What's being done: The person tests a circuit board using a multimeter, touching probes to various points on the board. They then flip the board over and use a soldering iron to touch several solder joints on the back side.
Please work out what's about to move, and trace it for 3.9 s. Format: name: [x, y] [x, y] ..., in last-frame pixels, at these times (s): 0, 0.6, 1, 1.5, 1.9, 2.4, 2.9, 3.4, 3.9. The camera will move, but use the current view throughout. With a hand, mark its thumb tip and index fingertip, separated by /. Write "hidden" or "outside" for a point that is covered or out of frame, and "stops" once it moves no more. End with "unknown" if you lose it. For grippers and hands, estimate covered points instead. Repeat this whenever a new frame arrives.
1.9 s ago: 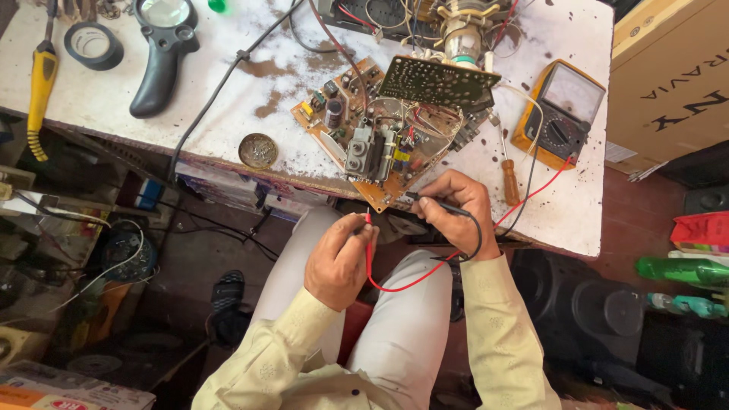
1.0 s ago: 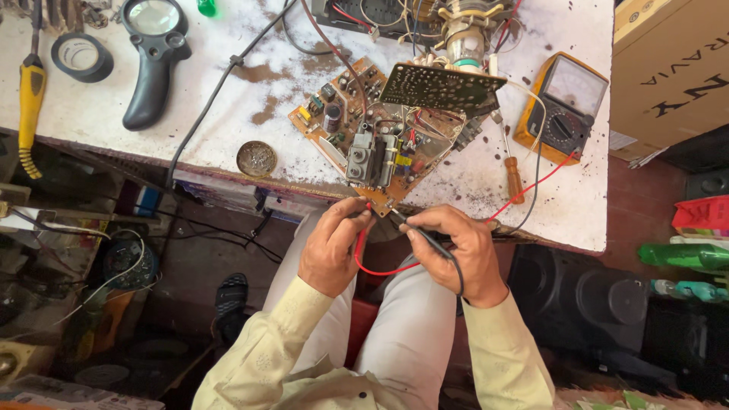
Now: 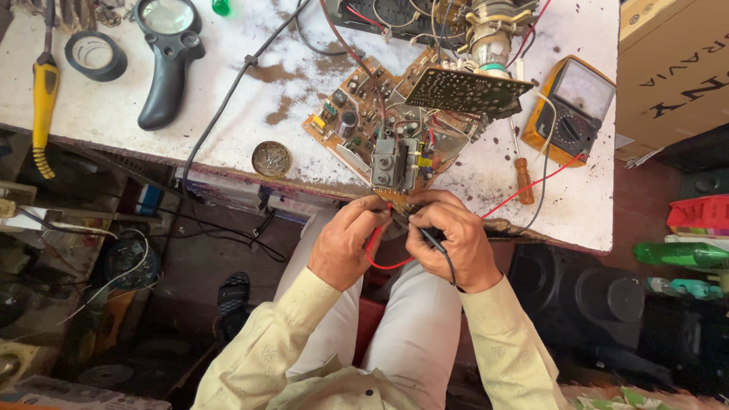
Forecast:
red multimeter probe: [375, 235] [378, 228] [368, 228] [367, 229] [364, 237] [401, 275] [401, 271] [379, 262] [386, 253]
black multimeter probe: [428, 237] [435, 235] [429, 236] [433, 239] [430, 244] [471, 227] [468, 218] [471, 229] [473, 236]
left hand: [386, 225]/[384, 216] [386, 220]/[387, 212] [378, 219]/[381, 209] [376, 222]/[379, 213] [375, 228]/[378, 217] [406, 274]/[410, 264] [402, 265]/[409, 254] [381, 255]/[386, 246] [388, 261]/[391, 248]
right hand: [411, 226]/[421, 221] [416, 223]/[424, 218] [409, 230]/[417, 222] [411, 228]/[419, 221] [408, 237]/[416, 230] [461, 222]/[464, 212] [458, 214]/[459, 198] [455, 223]/[455, 210] [464, 231]/[465, 220]

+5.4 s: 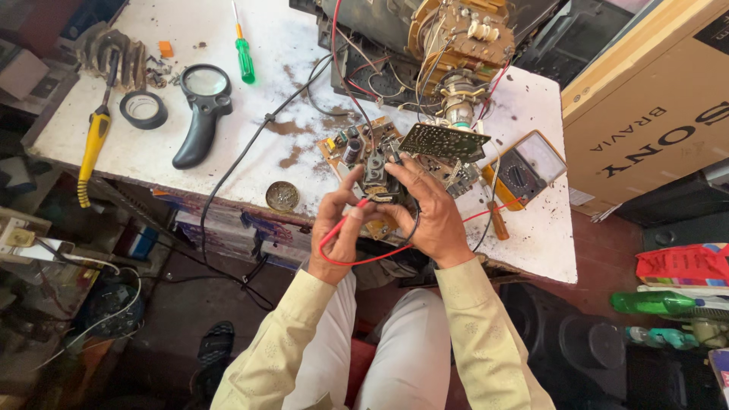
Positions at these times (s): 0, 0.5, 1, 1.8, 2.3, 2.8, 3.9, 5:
red multimeter probe: [349, 218] [354, 225] [369, 223] [375, 222] [378, 225] [377, 227] [374, 229] [372, 232]
black multimeter probe: [401, 186] [439, 199] [437, 214] [423, 230] [425, 232] [429, 234] [433, 237] [427, 233]
left hand: [357, 211]/[357, 202] [364, 216]/[364, 213] [381, 216]/[384, 212] [385, 218]/[381, 213] [386, 221]/[383, 215] [386, 221]/[383, 211] [385, 221]/[381, 211] [382, 221]/[382, 192]
right hand: [382, 207]/[391, 164] [422, 211]/[426, 185] [438, 218]/[440, 211] [415, 226]/[424, 230] [415, 226]/[427, 231] [415, 226]/[426, 230] [411, 217]/[423, 221] [415, 224]/[423, 229]

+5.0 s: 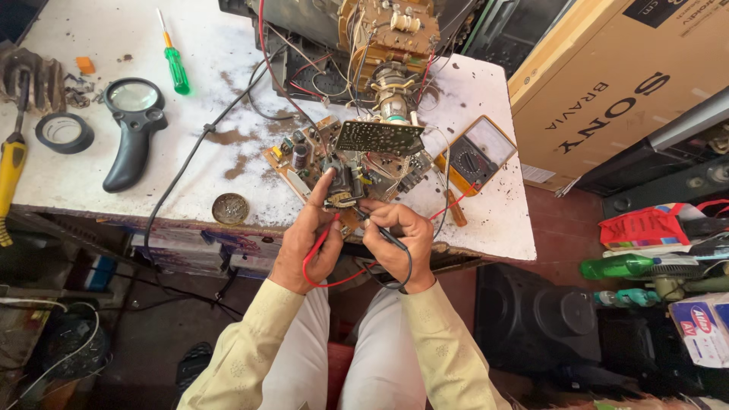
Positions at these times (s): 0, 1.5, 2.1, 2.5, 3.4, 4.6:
left hand: [334, 224]/[330, 195] [327, 225]/[322, 179] [329, 227]/[322, 184] [330, 224]/[327, 198] [332, 223]/[330, 190] [323, 226]/[321, 179]
right hand: [369, 223]/[376, 227] [359, 212]/[374, 215] stops

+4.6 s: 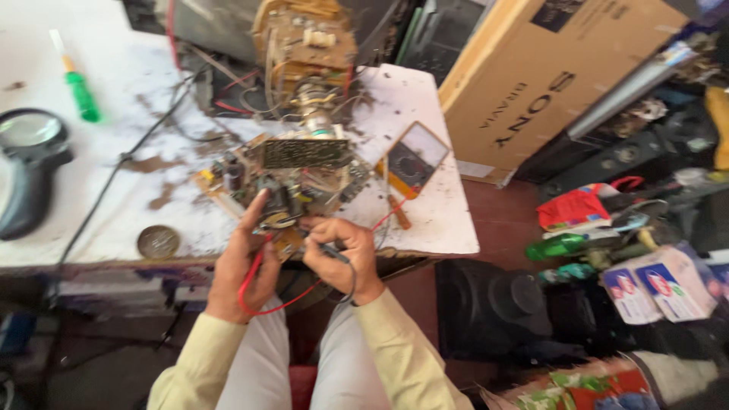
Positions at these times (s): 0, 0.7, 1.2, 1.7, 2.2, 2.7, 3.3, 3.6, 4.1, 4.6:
left hand: [265, 247]/[257, 199] [268, 249]/[260, 198] [268, 239]/[263, 238] [267, 242]/[259, 238] [270, 242]/[259, 241] [268, 241]/[259, 239] [271, 240]/[260, 240] [268, 241]/[260, 207] [270, 238]/[262, 235] [269, 237]/[262, 235]
right hand: [296, 233]/[308, 231] [302, 237]/[314, 237] [311, 239]/[319, 241] [301, 234]/[315, 236] [304, 237]/[318, 241] [305, 240]/[320, 243] stops

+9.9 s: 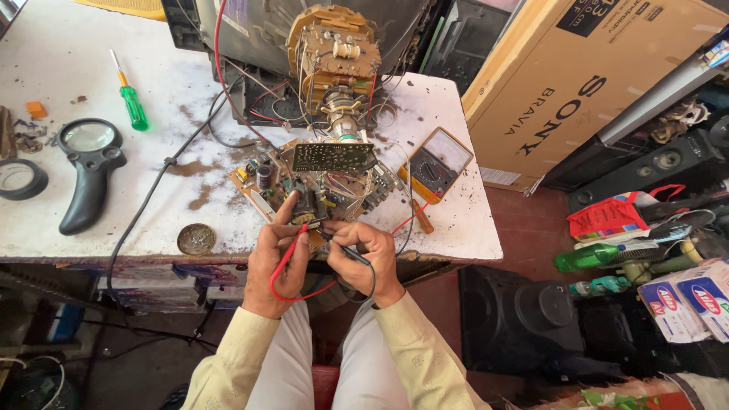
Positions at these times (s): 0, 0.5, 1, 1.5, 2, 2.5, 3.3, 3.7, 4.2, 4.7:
red multimeter probe: [293, 246] [294, 244] [294, 243] [295, 245] [293, 266] [352, 337] [485, 299] [499, 290] [514, 281] hidden
black multimeter probe: [347, 252] [350, 252] [349, 251] [349, 251] [446, 266] [437, 295] [422, 289] hidden hidden hidden
brown TV main circuit board: [310, 192] [310, 192] [312, 193] [312, 193] [315, 202] [325, 204] [325, 204] [324, 198] [320, 193] [318, 195]
left hand: [303, 236]/[293, 233] [305, 235]/[297, 230] [305, 235]/[297, 232] [306, 237]/[296, 220] [302, 259]/[281, 214] [352, 311]/[355, 293] [425, 307]/[414, 274] [310, 243]/[272, 222] [324, 232]/[283, 200] [317, 229]/[286, 210]
right hand: [333, 245]/[341, 244] [330, 242]/[338, 240] [328, 240]/[338, 240] [328, 242]/[338, 241] [431, 262]/[426, 258] [444, 307]/[422, 273] [503, 316]/[498, 291] [594, 272]/[602, 239] [527, 262]/[528, 237] [378, 260]/[371, 250]

